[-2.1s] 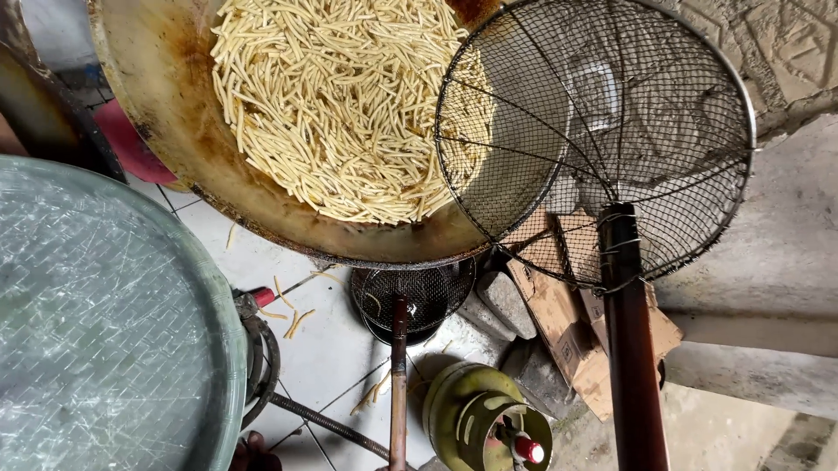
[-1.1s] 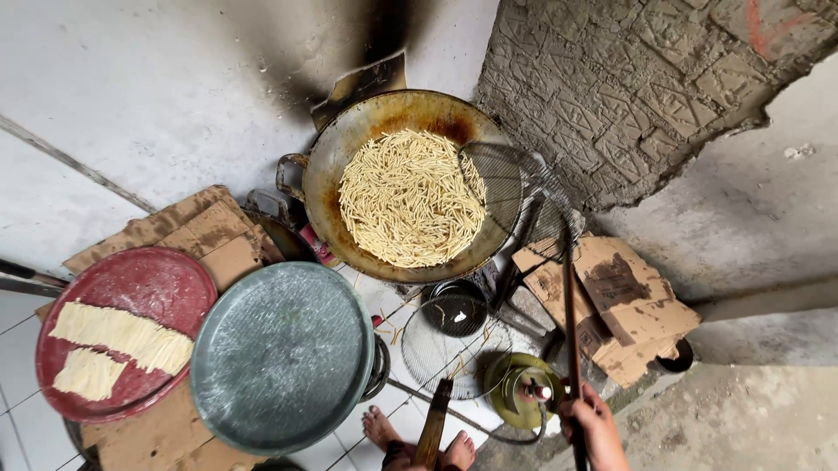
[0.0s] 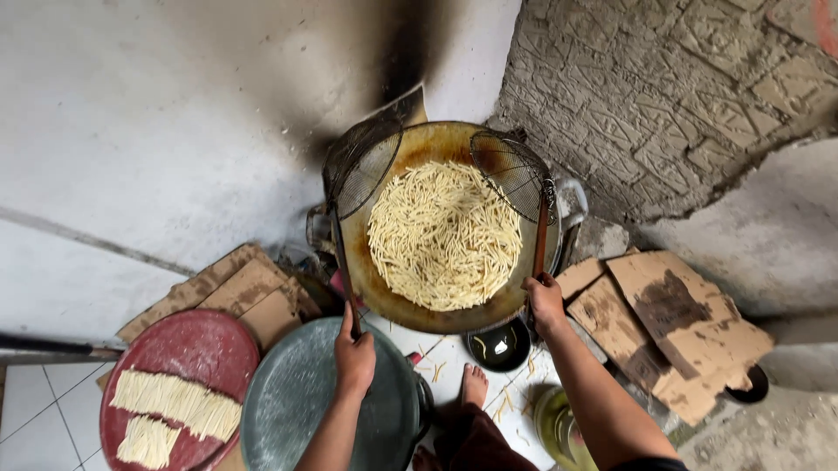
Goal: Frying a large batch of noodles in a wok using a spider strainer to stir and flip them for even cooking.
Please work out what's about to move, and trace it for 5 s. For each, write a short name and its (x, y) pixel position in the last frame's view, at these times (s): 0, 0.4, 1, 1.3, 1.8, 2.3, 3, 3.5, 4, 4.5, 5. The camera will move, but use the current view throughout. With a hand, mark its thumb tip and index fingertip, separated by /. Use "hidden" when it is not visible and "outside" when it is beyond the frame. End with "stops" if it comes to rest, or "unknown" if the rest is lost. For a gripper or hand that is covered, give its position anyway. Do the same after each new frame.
wire spider strainer with reddish-brown wooden handle: (530, 194) (506, 149) (463, 193) (499, 144) (521, 171) (458, 217) (418, 212) (411, 236) (422, 245) (439, 238) (488, 202)
wire spider strainer with light brown wooden handle: (347, 190) (351, 158) (361, 154) (357, 161) (354, 180) (354, 182) (325, 184) (328, 177) (337, 178) (341, 187) (362, 199)
batch of pale yellow fried noodles: (444, 235) (444, 235) (436, 242) (443, 231) (440, 237) (417, 231) (404, 241) (408, 251) (419, 229) (425, 221) (431, 221)
left hand: (364, 334)/(346, 301) (372, 290)/(352, 263) (371, 264)/(353, 242) (370, 274)/(354, 254) (376, 290)/(359, 270) (386, 284)/(369, 268) (347, 287)/(332, 270) (340, 291)/(319, 268) (346, 295)/(329, 279) (353, 297)/(331, 284) (384, 292)/(378, 284)
right hand: (523, 280)/(537, 272) (497, 219)/(495, 220) (516, 298)/(524, 271) (523, 247)/(532, 233) (541, 251)/(551, 249) (459, 296)/(469, 295) (458, 333)/(466, 305) (482, 368)/(481, 340) (500, 382)/(500, 347) (496, 343)/(490, 313) (534, 340)/(542, 304)

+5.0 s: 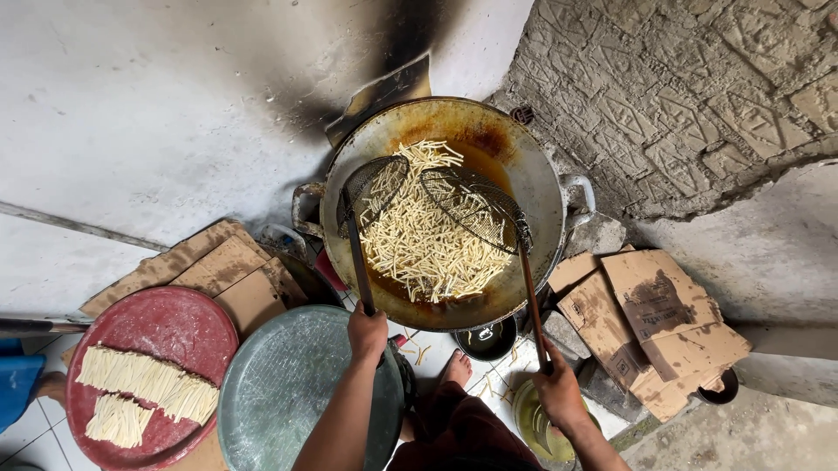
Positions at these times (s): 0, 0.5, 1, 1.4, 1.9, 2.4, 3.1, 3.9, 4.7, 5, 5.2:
wire spider strainer with reddish-brown wooden handle: (498, 222) (462, 231) (471, 193) (484, 189) (454, 193) (487, 184) (503, 268) (522, 283) stops
wire spider strainer with light brown wooden handle: (360, 207) (350, 191) (335, 200) (332, 205) (325, 209) (341, 153) (375, 231) (346, 253) (348, 248) (364, 259) (364, 259)
left hand: (378, 311)/(372, 300) (362, 322)/(343, 300) (350, 331)/(333, 311) (347, 340)/(323, 319) (347, 340)/(322, 322) (344, 355)/(341, 352) (342, 396)/(341, 394) (321, 414)/(318, 422) (327, 396)/(326, 400) (329, 408)/(327, 416) (328, 418)/(324, 426)
right hand: (534, 379)/(545, 339) (497, 349)/(500, 316) (487, 310)/(499, 279) (507, 296)/(514, 262) (476, 288)/(483, 260) (525, 358)/(548, 339) (535, 423)/(542, 418) (539, 435)/(539, 428) (546, 427)/(546, 429) stops

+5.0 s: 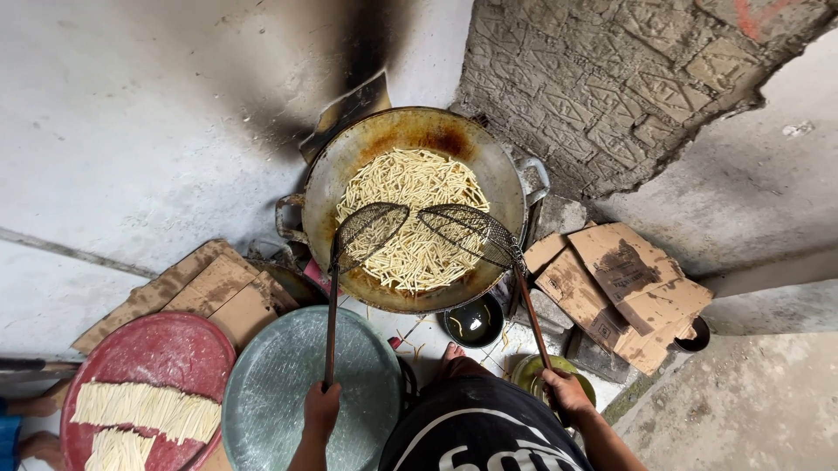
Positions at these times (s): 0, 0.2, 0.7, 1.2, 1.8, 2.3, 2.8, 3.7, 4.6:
wire spider strainer with reddish-brown wooden handle: (495, 246) (498, 245) (498, 245) (505, 240) (512, 237) (505, 239) (503, 244) (513, 238) (514, 240)
wire spider strainer with light brown wooden handle: (351, 246) (351, 247) (338, 247) (339, 244) (329, 249) (324, 245) (319, 242) (319, 244) (307, 242)
right hand: (538, 371)/(533, 374) (539, 372)/(535, 374) (538, 375)/(538, 380) (539, 368)/(539, 374) (544, 364)/(538, 379) (538, 364)/(538, 375) (532, 363)/(540, 377) (535, 351)/(540, 375) (533, 355)/(541, 375)

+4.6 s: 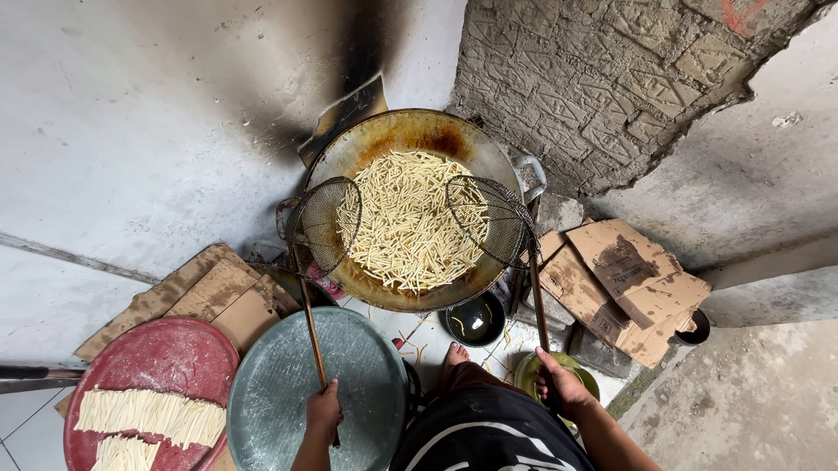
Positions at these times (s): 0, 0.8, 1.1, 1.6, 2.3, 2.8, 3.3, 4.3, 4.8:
left hand: (334, 380)/(340, 393) (334, 383)/(339, 392) (332, 382)/(337, 393) (332, 383)/(335, 394) (333, 383)/(336, 394) (334, 382)/(338, 392) (332, 382)/(336, 393) (326, 390)/(329, 407) (329, 382)/(334, 394)
right hand: (536, 348)/(545, 368) (534, 357)/(537, 369) (535, 356)/(536, 369) (534, 353)/(541, 373) (536, 353)/(533, 373) (534, 355)/(534, 369) (537, 359)/(537, 370) (551, 362)/(550, 371) (549, 360)/(548, 368)

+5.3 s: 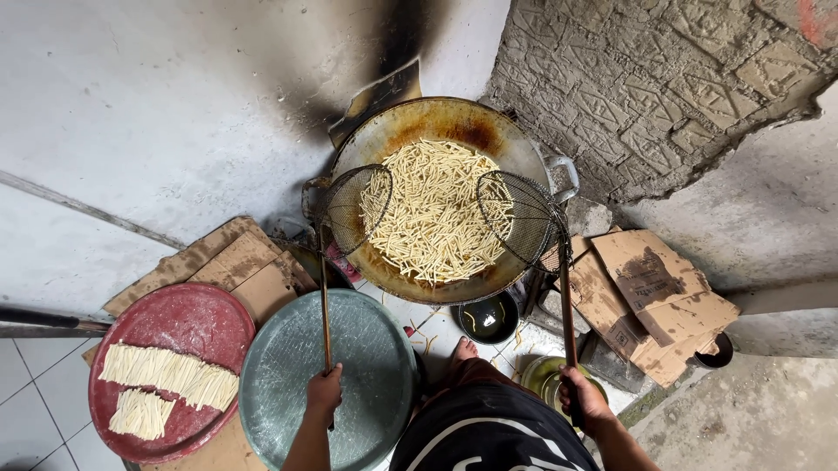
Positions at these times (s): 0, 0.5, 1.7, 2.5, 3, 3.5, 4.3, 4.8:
wire spider strainer with light brown wooden handle: (337, 225) (333, 225) (330, 227) (332, 229) (325, 229) (320, 233) stops

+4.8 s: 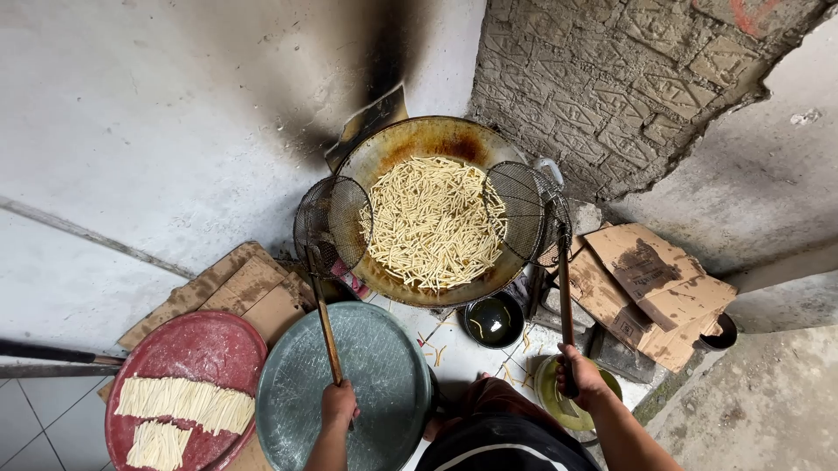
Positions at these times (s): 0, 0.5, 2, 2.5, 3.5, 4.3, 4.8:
wire spider strainer with reddish-brown wooden handle: (545, 225) (542, 224) (552, 219) (564, 232) (554, 223) (546, 229) (546, 224)
left hand: (345, 378)/(354, 391) (344, 379)/(352, 391) (353, 378)/(361, 388) (357, 378)/(364, 388) stops
right hand: (563, 345)/(560, 358) (561, 344)/(557, 353) (572, 352)/(570, 365) (593, 372)/(585, 373) (590, 356)/(588, 365) (587, 355)/(585, 364) (588, 352)/(584, 359)

